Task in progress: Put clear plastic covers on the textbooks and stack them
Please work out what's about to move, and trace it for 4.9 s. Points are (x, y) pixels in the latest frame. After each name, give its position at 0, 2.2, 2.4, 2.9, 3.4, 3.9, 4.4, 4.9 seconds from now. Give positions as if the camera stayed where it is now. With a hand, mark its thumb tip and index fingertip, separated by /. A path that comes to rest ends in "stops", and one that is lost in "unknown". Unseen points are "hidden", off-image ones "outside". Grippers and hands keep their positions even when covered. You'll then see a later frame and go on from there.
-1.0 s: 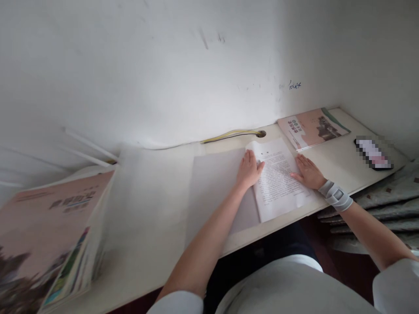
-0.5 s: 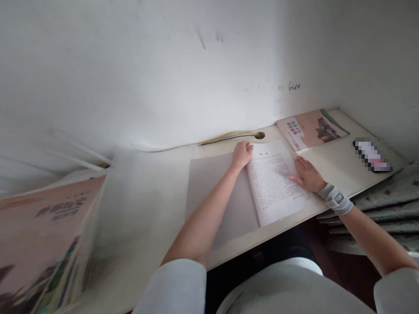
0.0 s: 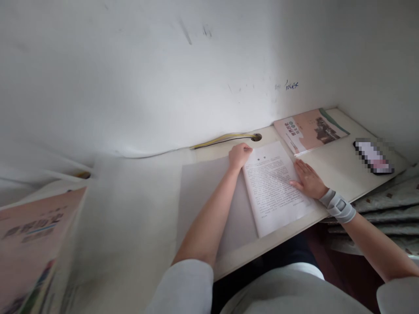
white and green calligraphy textbook: (274, 188) (219, 207) (218, 207) (219, 210) (213, 222) (216, 213) (266, 186) (268, 197)
clear plastic book cover: (216, 202) (201, 206) (199, 208) (199, 209) (190, 222) (187, 222) (211, 202) (185, 221)
right hand: (289, 182)/(293, 164) (225, 189)/(231, 168) (225, 179)/(232, 161) (208, 181)/(209, 166) (195, 209)/(198, 186) (225, 199)/(215, 198) (286, 170)/(278, 178) (263, 193)/(258, 179)

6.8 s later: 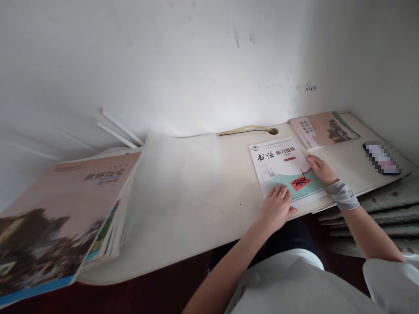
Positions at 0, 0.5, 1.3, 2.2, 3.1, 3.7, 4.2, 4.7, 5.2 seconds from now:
white and green calligraphy textbook: (286, 172) (286, 173) (278, 175) (276, 175) (275, 178) (269, 182) (269, 182) (267, 180) (265, 181)
clear plastic book cover: (223, 185) (223, 185) (209, 190) (203, 192) (203, 194) (197, 197) (196, 197) (198, 196) (194, 198)
left hand: (295, 210)/(291, 194) (289, 202)/(288, 205) (234, 217)/(221, 203) (214, 220)/(221, 203) (215, 220)/(223, 201) (234, 219)/(231, 204) (236, 220)/(225, 203) (238, 222)/(223, 203) (218, 226)/(220, 209)
right hand: (308, 159)/(304, 162) (317, 155)/(310, 156) (238, 209)/(234, 184) (237, 199)/(239, 180) (230, 211)/(228, 193) (229, 229)/(227, 199) (271, 214)/(253, 205) (260, 205)/(250, 196) (254, 221)/(242, 215)

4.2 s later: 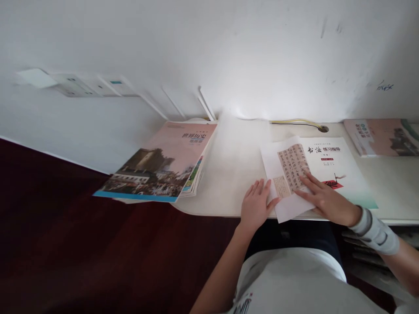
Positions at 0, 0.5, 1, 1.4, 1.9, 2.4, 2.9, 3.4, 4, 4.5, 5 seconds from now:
white and green calligraphy textbook: (314, 174) (314, 172) (311, 172) (311, 173) (311, 174) (310, 174) (310, 174) (311, 174) (309, 174) (306, 174) (305, 175)
left hand: (277, 198)/(269, 181) (278, 201)/(269, 180) (264, 197)/(267, 184) (266, 195)/(266, 183) (299, 206)/(306, 193) (298, 204)/(303, 191) (296, 204)/(302, 191) (292, 205)/(297, 191) (289, 209)/(292, 209) (287, 210)/(290, 209) (284, 214)/(288, 212)
right hand: (310, 204)/(296, 191) (303, 193)/(294, 182) (293, 205)/(283, 196) (290, 215)/(279, 202) (292, 135)/(295, 128) (290, 149)/(291, 134) (291, 150)/(289, 134) (287, 154)/(286, 136) (286, 138)/(289, 139) (285, 139)/(286, 140) (286, 139)/(285, 141)

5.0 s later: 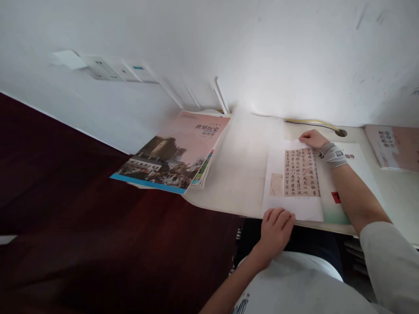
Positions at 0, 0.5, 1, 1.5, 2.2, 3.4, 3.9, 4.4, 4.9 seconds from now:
white and green calligraphy textbook: (317, 181) (315, 180) (314, 182) (313, 183) (315, 182) (321, 176) (321, 178) (342, 183) (340, 183)
clear plastic book cover: (254, 172) (253, 172) (252, 171) (250, 171) (250, 173) hidden hidden (372, 180) (350, 185)
left hand: (291, 220)/(295, 218) (288, 220)/(293, 219) (291, 221)/(297, 219) (288, 221)/(294, 220) (269, 229)/(275, 231) unknown
right hand: (299, 140)/(298, 142) (296, 139)/(293, 141) (293, 142)/(290, 143) (292, 142)/(290, 142) (297, 134)/(294, 135) (320, 151)/(314, 145) (310, 149)/(305, 137) unknown

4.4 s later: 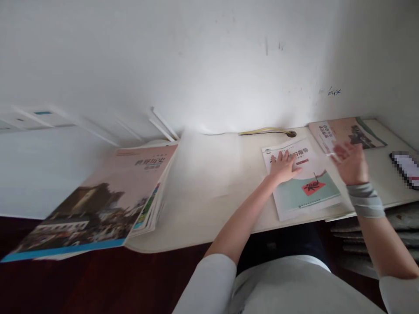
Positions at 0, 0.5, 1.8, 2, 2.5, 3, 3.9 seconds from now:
white and green calligraphy textbook: (301, 179) (299, 179) (291, 191) stops
clear plastic book cover: (316, 170) (302, 179) (291, 193) stops
left hand: (304, 166)/(296, 154) (282, 158)/(274, 148) (254, 162)/(255, 163) (262, 167)/(260, 159) (293, 201)/(283, 180) (276, 195)/(272, 179) (266, 174)/(259, 164)

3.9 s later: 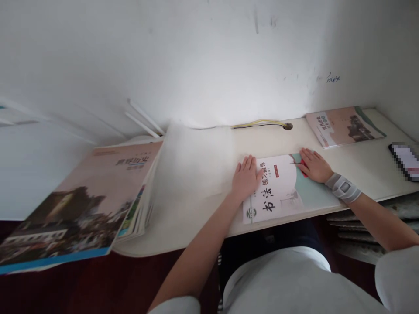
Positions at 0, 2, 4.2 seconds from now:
left hand: (261, 171)/(254, 160) (252, 159)/(247, 164) (251, 205)/(246, 189)
right hand: (298, 166)/(299, 153) (308, 148)/(314, 154) unknown

